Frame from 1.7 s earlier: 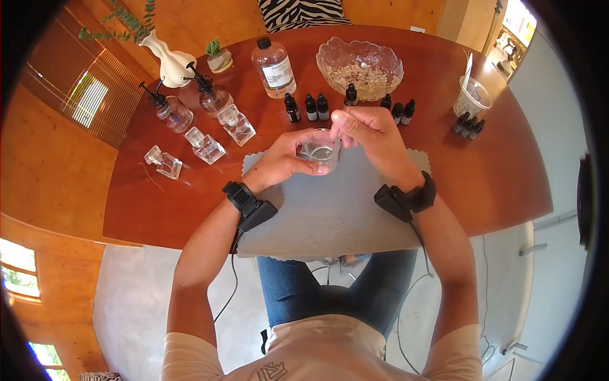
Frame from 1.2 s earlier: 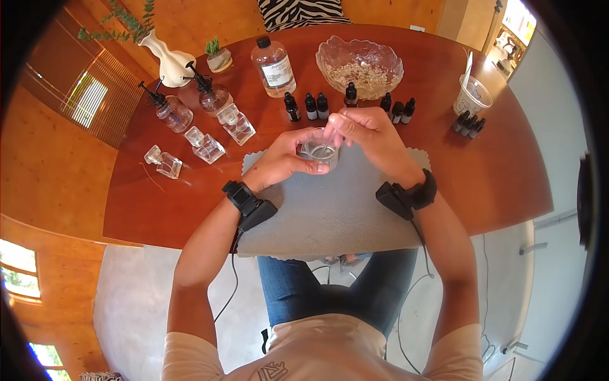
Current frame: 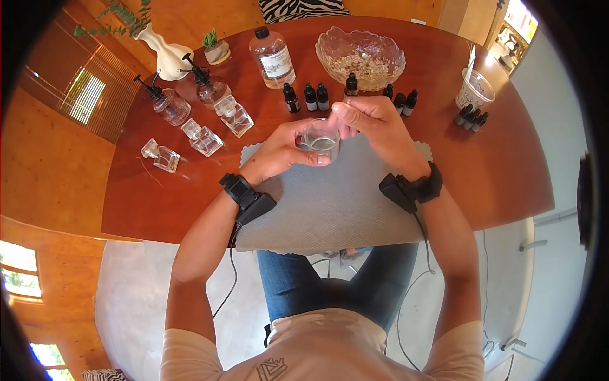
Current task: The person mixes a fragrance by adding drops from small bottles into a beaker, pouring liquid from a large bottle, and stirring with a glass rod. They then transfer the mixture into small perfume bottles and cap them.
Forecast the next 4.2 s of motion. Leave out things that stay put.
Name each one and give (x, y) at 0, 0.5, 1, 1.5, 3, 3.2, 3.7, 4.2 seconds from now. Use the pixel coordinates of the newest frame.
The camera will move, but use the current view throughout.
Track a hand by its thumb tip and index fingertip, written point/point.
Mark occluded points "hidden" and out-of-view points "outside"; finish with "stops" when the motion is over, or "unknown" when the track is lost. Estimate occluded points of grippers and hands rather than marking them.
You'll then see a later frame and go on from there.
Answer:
right hand: (339, 102)/(336, 124) (330, 116)/(330, 134) (332, 114)/(333, 128) stops

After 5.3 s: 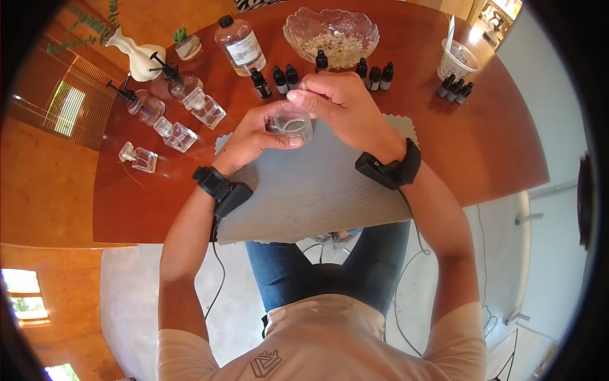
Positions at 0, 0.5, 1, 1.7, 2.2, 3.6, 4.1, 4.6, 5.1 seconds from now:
right hand: (293, 93)/(314, 101) (291, 95)/(312, 104) (293, 92)/(317, 105) (295, 91)/(314, 101) (290, 96)/(309, 104) (296, 91)/(313, 104) (297, 91)/(305, 103) stops

